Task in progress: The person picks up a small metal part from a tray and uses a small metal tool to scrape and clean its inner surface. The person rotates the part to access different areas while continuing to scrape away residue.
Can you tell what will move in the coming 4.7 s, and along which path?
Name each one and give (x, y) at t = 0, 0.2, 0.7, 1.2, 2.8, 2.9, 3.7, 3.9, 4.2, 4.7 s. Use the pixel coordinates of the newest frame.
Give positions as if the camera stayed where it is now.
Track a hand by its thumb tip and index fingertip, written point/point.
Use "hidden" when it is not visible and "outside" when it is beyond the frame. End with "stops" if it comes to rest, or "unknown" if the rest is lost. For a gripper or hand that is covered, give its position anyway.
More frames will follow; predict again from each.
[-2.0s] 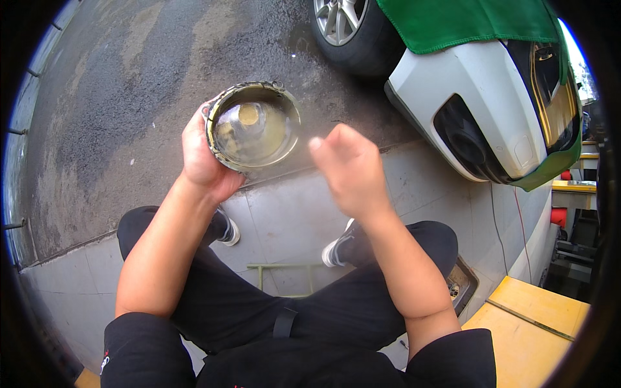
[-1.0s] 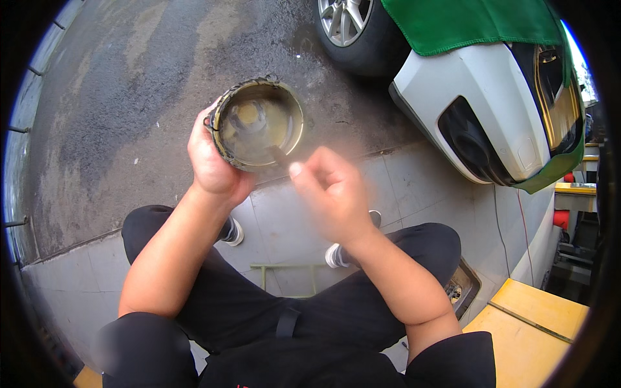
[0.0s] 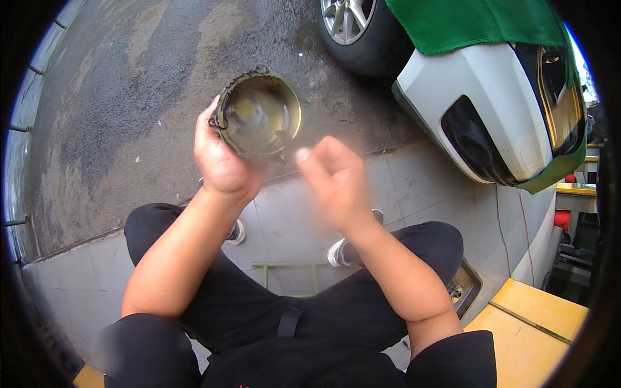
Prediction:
round metal cover: (259, 114) (257, 113) (255, 112) (254, 112) (260, 105) (261, 106) (277, 118) (272, 124) (269, 124) (265, 121)
small metal scraper blade: (288, 145) (283, 146) (290, 142) (286, 146) (284, 143) (285, 141) (322, 111) (317, 113) (318, 127) (313, 124)
left hand: (209, 107)/(244, 85) (212, 103)/(245, 84) (209, 104)/(241, 75) (206, 104)/(236, 74) (222, 105)/(242, 72) (223, 105)/(243, 72) (238, 87)/(294, 87) (234, 86)/(284, 84) (229, 90)/(272, 83) (231, 91)/(265, 88)
right hand: (296, 156)/(307, 174) (295, 156)/(307, 176) (295, 158)/(305, 177) (294, 152)/(305, 172) (295, 150)/(304, 171) (294, 150)/(304, 172) (335, 121)/(339, 143) (331, 128)/(337, 148) (322, 140)/(331, 159) (323, 140)/(334, 160)

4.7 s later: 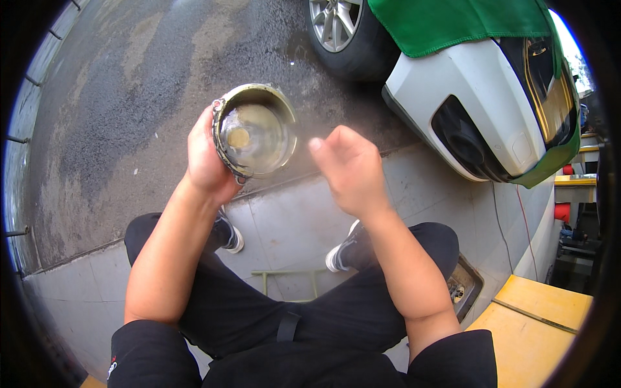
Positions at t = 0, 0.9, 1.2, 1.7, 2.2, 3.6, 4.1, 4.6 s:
small metal scraper blade: (300, 132) (289, 147) (292, 143) (292, 141) (289, 143) (295, 141) (278, 163) (287, 161)
left hand: (222, 104)/(254, 99) (225, 104)/(256, 101) (217, 105)/(250, 98) (207, 107)/(248, 94) (212, 110)/(248, 95) (215, 106)/(244, 95) (221, 108)/(254, 100) (228, 109)/(266, 102)
right hand: (310, 146)/(322, 165) (304, 157)/(315, 172) (297, 158)/(308, 174) (297, 151)/(306, 171) (296, 152)/(306, 171) (300, 154)/(312, 171) (296, 165)/(310, 180) (298, 165)/(310, 179)

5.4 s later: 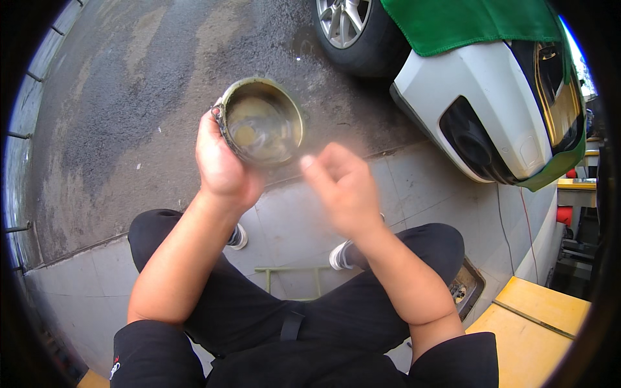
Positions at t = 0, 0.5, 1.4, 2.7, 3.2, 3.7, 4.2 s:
round metal cover: (261, 122) (259, 116) (266, 122) (260, 131) stops
left hand: (214, 109)/(251, 91) (216, 108)/(247, 88) (214, 100)/(268, 87) (220, 100)/(253, 93) (233, 100)/(269, 101) stops
right hand: (301, 164)/(313, 183) (294, 160)/(301, 178) (304, 149)/(306, 170) (320, 156)/(322, 167) (317, 163)/(318, 172) stops

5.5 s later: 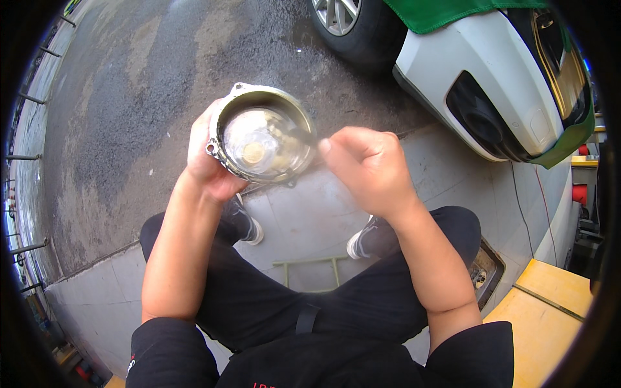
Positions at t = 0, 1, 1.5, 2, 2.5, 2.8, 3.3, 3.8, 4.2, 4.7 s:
round metal cover: (262, 134) (259, 126) (253, 117) (254, 119) (248, 119) (251, 117) (252, 117) (250, 117) stops
small metal scraper blade: (306, 138) (297, 149) (302, 133) (298, 145) (285, 147) (301, 132) (301, 122) (293, 133) (291, 131) (282, 140)
left hand: (229, 95)/(277, 103) (221, 92)/(269, 94) (214, 98)/(250, 85) (207, 97)/(255, 83) (198, 106)/(240, 82) (197, 112)/(236, 87) (204, 109)/(239, 85) (203, 109)/(238, 86) (197, 111)/(235, 84) (202, 114)/(231, 90)
right hand: (320, 155)/(327, 166) (311, 160)/(318, 173) (311, 150)/(318, 164) (310, 152)/(316, 165) (306, 151)/(312, 166) (308, 142)/(311, 159) (312, 140)/(314, 156) (310, 139)/(313, 157) (306, 138)/(310, 156) (296, 145)/(300, 164)

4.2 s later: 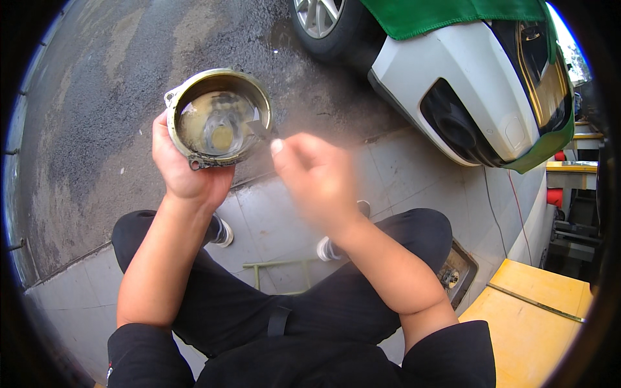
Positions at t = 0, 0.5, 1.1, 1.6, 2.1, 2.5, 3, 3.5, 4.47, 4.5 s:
round metal cover: (220, 117) (219, 117) (216, 117) (232, 122) (237, 123) (233, 114) (236, 115) (235, 112) stops
small metal scraper blade: (262, 132) (253, 141) (270, 118) (264, 135) (271, 134) (253, 144) (275, 125) (262, 140) (256, 144) (260, 134)
left hand: (169, 108)/(210, 82) (175, 112)/(205, 88) (161, 119)/(193, 91) (168, 113)/(219, 70) (172, 112)/(227, 67) (176, 109)/(215, 70) (192, 85)/(237, 77) (192, 89)/(230, 70) (186, 97)/(220, 75) (186, 97)/(220, 76)
right hand: (277, 140)/(281, 157) (267, 146)/(270, 165) (279, 134)/(279, 155) (274, 149)/(276, 167) (284, 146)/(290, 163) (272, 155)/(270, 175) (288, 138)/(286, 152) (282, 143)/(284, 159) (274, 147)/(276, 162) (273, 148)/(274, 163)

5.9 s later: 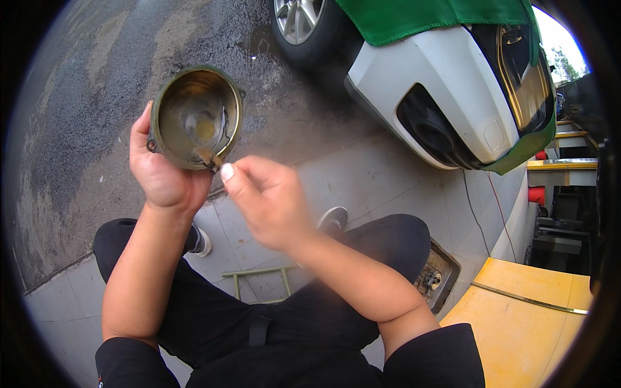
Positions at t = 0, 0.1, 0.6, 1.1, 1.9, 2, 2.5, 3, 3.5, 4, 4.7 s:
round metal cover: (197, 117) (197, 117) (190, 114) (186, 113) (183, 112) (180, 113) (192, 117) (197, 119) (206, 115) (225, 123) (234, 143)
small metal scraper blade: (209, 158) (219, 149) (223, 142) (219, 141) (221, 140) (219, 141) (218, 147) (215, 157) (251, 137) (253, 138) (249, 175)
left hand: (145, 113)/(177, 86) (143, 114)/(175, 84) (137, 112)/(165, 69) (133, 115)/(158, 68) (128, 118)/(154, 75) (128, 120)/(154, 77) (140, 109)/(173, 84) (146, 110)/(181, 87) (156, 104)/(201, 72) (180, 92)/(228, 72) (195, 118)/(236, 74)
right hand: (227, 170)/(228, 184) (230, 164)/(229, 182) (232, 157)/(229, 181) (224, 160)/(222, 185) (231, 157)/(228, 180) (232, 157)/(229, 180) (236, 153)/(238, 174) (232, 159)/(235, 176) (262, 144)/(258, 165) (272, 146)/(273, 161) (265, 183)/(272, 190)

